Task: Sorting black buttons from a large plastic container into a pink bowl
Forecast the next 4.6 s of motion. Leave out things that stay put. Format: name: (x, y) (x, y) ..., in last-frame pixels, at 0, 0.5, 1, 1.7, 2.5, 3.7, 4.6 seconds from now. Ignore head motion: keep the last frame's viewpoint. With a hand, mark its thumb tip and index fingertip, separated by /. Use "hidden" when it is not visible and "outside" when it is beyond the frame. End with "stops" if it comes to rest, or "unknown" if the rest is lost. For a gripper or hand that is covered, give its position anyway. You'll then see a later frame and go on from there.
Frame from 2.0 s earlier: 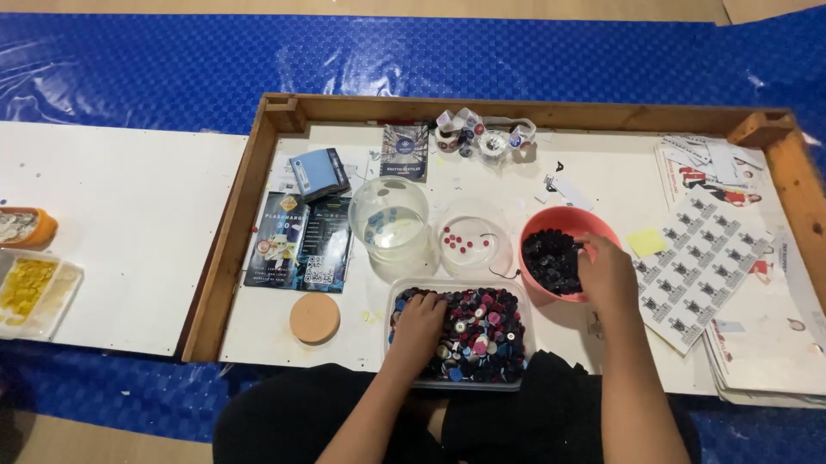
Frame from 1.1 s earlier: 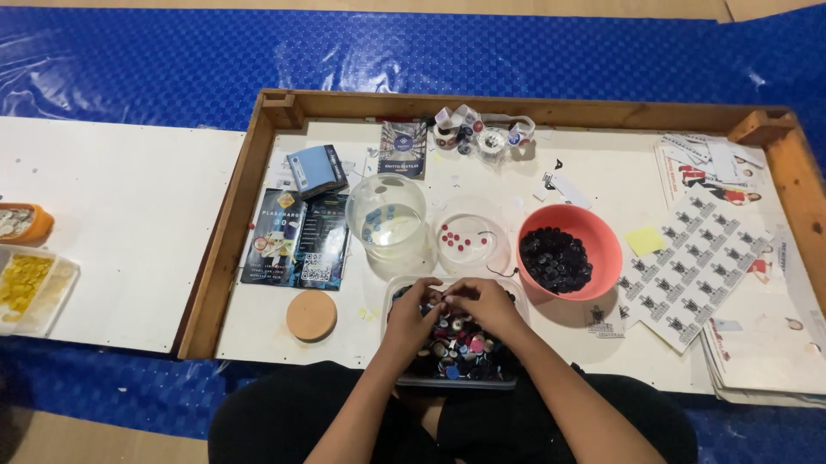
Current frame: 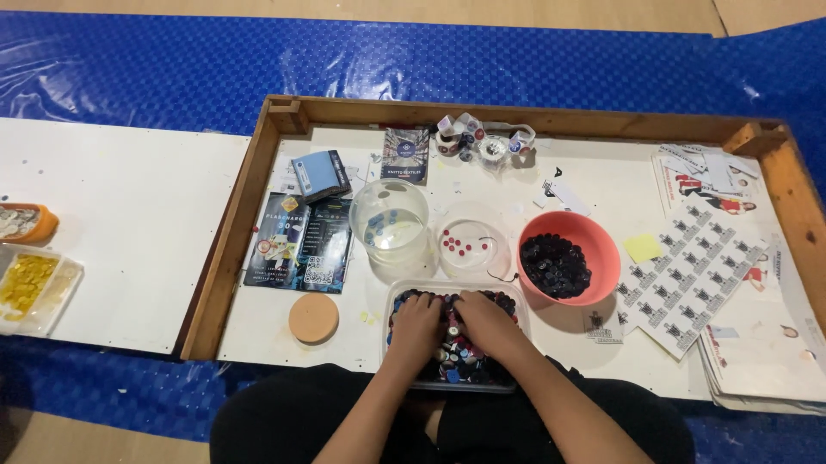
black button: hidden hidden hidden (452, 306) (574, 260) hidden hidden
left hand: (442, 325)/(437, 311) (435, 336)/(429, 324) (429, 312)/(429, 303) (449, 309)/(448, 305) (446, 323)/(440, 318) (423, 322)/(425, 313) (448, 310)/(444, 292)
right hand: (461, 325)/(459, 313) (455, 311)/(455, 302) (470, 315)/(467, 309) (459, 314)/(455, 310) (578, 271)/(573, 260) (479, 290)/(472, 287) (453, 302)/(450, 294)

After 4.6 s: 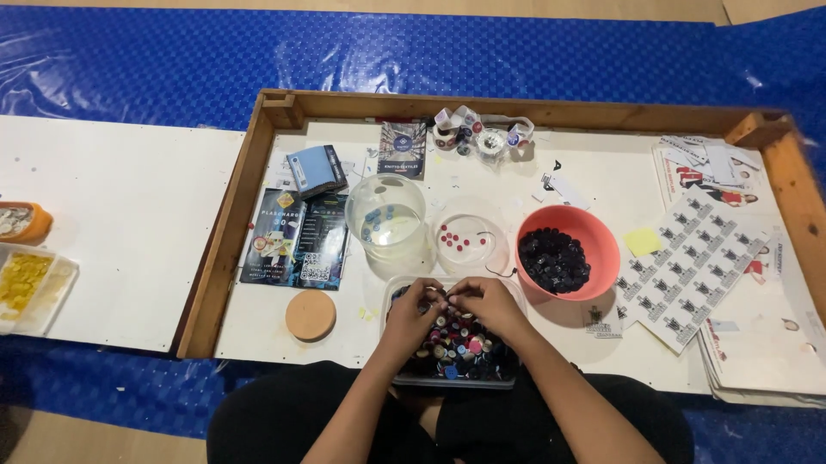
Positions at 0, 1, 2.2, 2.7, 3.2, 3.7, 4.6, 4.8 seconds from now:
black button: hidden hidden hidden hidden (437, 298) (543, 257) hidden hidden
left hand: (445, 307)/(441, 290) (426, 312)/(423, 310) (430, 307)/(429, 305) (428, 303)/(428, 298) (438, 304)/(437, 300) (414, 314)/(413, 315) (440, 305)/(436, 302) (439, 302)/(440, 299)
right hand: (451, 300)/(448, 292) (447, 310)/(452, 307) (497, 275)/(489, 278) (451, 311)/(449, 302) (445, 303)/(438, 293) (541, 258)/(540, 257) (448, 307)/(447, 294) (448, 305)/(446, 296)

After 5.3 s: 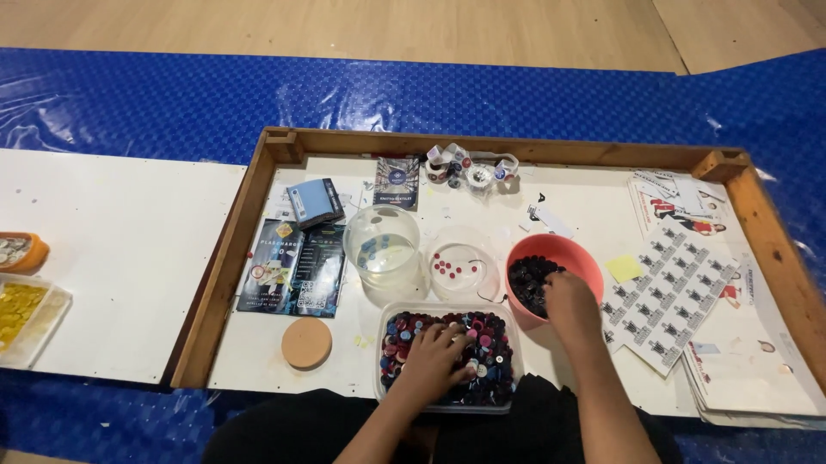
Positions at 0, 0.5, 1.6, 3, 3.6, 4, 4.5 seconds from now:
black button: hidden hidden hidden hidden (452, 338) (447, 325) (454, 315)
left hand: (473, 371)/(472, 337) (425, 340)/(427, 323) (439, 349)/(437, 339) (437, 369)/(444, 367) (446, 343)/(448, 335) (442, 326)/(434, 316) (452, 325)/(442, 320)
right hand: (548, 287)/(548, 281) (447, 355)/(450, 360) (469, 380)/(456, 380) (470, 390)/(474, 376) (453, 348)/(454, 337) (450, 330)/(449, 323) (459, 317)/(462, 306)

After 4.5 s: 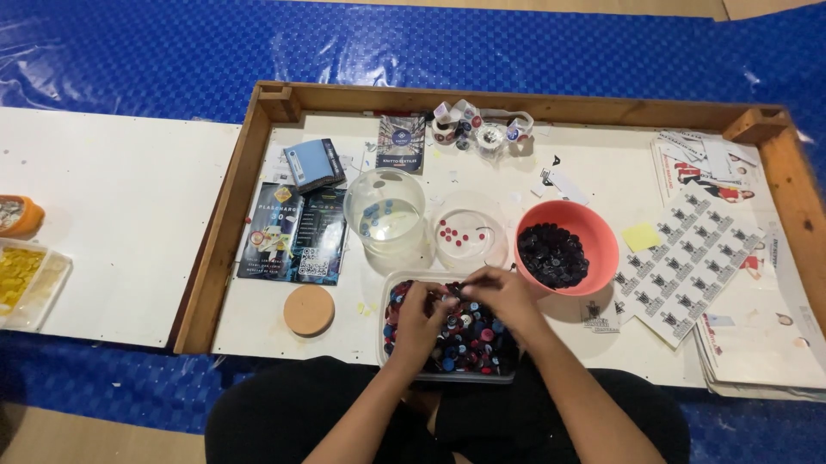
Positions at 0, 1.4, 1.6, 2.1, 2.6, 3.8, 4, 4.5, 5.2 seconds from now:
black button: hidden (460, 308) (459, 304) (455, 292) (493, 264) hidden hidden hidden hidden
black button: hidden hidden hidden hidden hidden (445, 300) (445, 298) (546, 259) hidden
left hand: (456, 298)/(445, 293) (459, 311)/(460, 302) (456, 307)/(459, 296) (444, 307)/(454, 292) (427, 299)/(427, 286) (441, 298)/(440, 297) (441, 295)/(442, 291) (448, 331)/(439, 307) (427, 313)/(429, 297)
right hand: (463, 291)/(466, 279) (463, 314)/(458, 302) (461, 311)/(457, 301) (459, 296)/(457, 291) (494, 265)/(496, 260) (450, 308)/(451, 300) (446, 305)/(448, 298) (548, 263)/(546, 263) (457, 309)/(465, 307)

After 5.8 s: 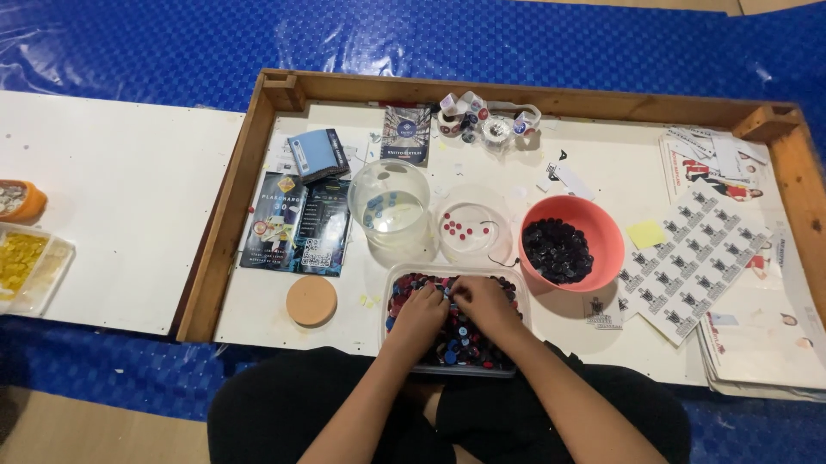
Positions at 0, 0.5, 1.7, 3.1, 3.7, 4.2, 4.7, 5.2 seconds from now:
black button: hidden hidden hidden hidden hidden (461, 289) (496, 264) (522, 265)
red button: hidden hidden hidden hidden hidden (453, 293) (457, 270) (460, 226)
left hand: (438, 313)/(444, 307) (436, 306)/(435, 302) (458, 297)/(454, 283) (445, 314)/(442, 295) (456, 322)/(455, 303) (458, 300)/(454, 290) (458, 274)/(453, 269) (450, 248)/(460, 235)
right hand: (454, 296)/(451, 291) (450, 302)/(447, 295) (514, 267)/(513, 251) (475, 296)/(472, 288) (538, 257)/(530, 254) (464, 290)/(457, 292) (498, 269)/(496, 263) (521, 265)/(518, 263)

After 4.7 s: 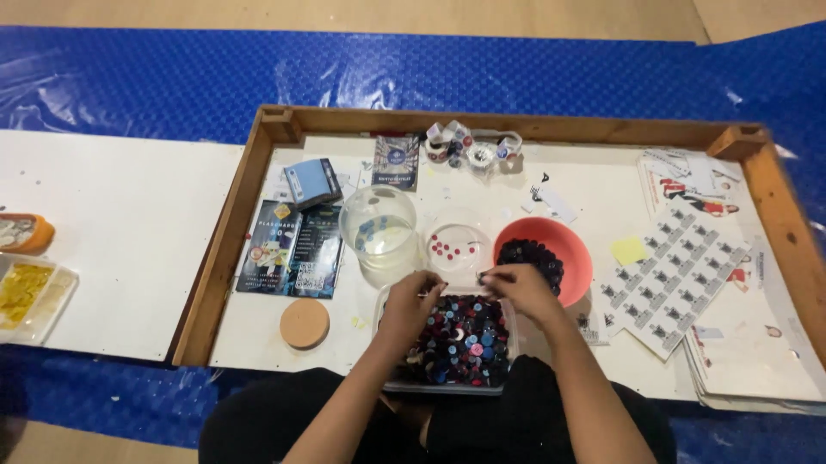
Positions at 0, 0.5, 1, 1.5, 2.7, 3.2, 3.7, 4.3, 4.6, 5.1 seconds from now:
black button: (483, 277) (508, 278) hidden hidden hidden hidden hidden hidden hidden hidden
red button: (444, 284) (446, 242) hidden hidden hidden hidden hidden hidden hidden hidden
black button: hidden hidden hidden hidden (456, 323) (551, 258) hidden hidden hidden hidden
black button: hidden hidden hidden hidden hidden hidden hidden hidden (462, 339) (479, 292)
left hand: (445, 287)/(440, 283) (438, 263)/(447, 251) (422, 329)/(422, 323) (444, 358)/(449, 322) (455, 331)/(454, 327) (455, 353)/(453, 335) (451, 351)/(455, 335) (436, 346)/(440, 325) (434, 338)/(436, 327) (449, 341)/(445, 329)
right hand: (484, 281)/(483, 276) (506, 277)/(504, 276) (468, 357)/(463, 351) (468, 340)/(466, 347) (463, 330)/(459, 319) (548, 261)/(547, 251) (468, 368)/(476, 359) (457, 367)/(466, 349) (463, 348)/(461, 343) (477, 298)/(474, 291)

